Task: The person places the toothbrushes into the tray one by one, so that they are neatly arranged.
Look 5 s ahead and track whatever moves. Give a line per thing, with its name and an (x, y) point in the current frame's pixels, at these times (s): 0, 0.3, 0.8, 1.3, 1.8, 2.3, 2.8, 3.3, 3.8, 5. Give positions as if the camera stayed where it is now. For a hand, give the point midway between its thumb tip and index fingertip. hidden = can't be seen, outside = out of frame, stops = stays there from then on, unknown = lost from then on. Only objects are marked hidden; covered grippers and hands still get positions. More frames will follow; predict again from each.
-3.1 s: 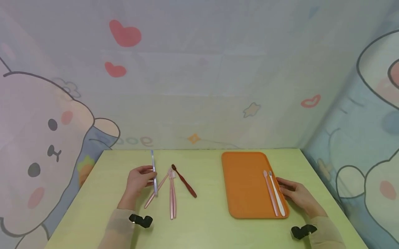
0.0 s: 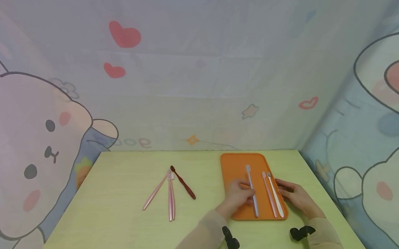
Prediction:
light blue toothbrush: (252, 192) (258, 194) (260, 193) (264, 195) stops
left hand: (247, 184) (252, 186) (255, 186) (258, 187) (259, 188) (258, 188) (258, 188) (254, 187) (244, 180) (209, 172)

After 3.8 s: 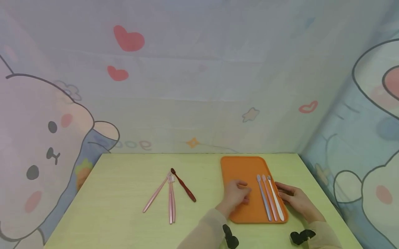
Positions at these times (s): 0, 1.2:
left hand: (244, 182) (209, 175)

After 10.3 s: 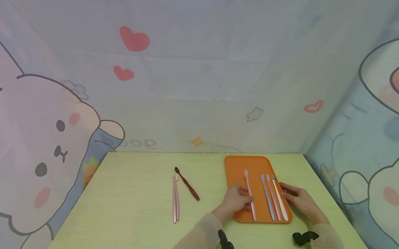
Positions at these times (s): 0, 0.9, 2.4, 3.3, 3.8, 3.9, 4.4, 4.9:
pink toothbrush: (251, 196) (258, 195) (262, 197) stops
left hand: (247, 190) (254, 190) (256, 191) (256, 191) (254, 191) (253, 190) (245, 186) (224, 177)

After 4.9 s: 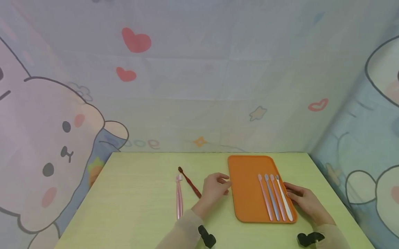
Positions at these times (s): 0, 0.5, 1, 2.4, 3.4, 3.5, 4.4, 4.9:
pink toothbrush: (178, 199) (178, 199) (178, 199) (178, 199) (172, 200) (172, 200) (170, 198) (169, 197)
left hand: (227, 177) (208, 174) (183, 175) (178, 190) (174, 192) (174, 192) (172, 190) (171, 189)

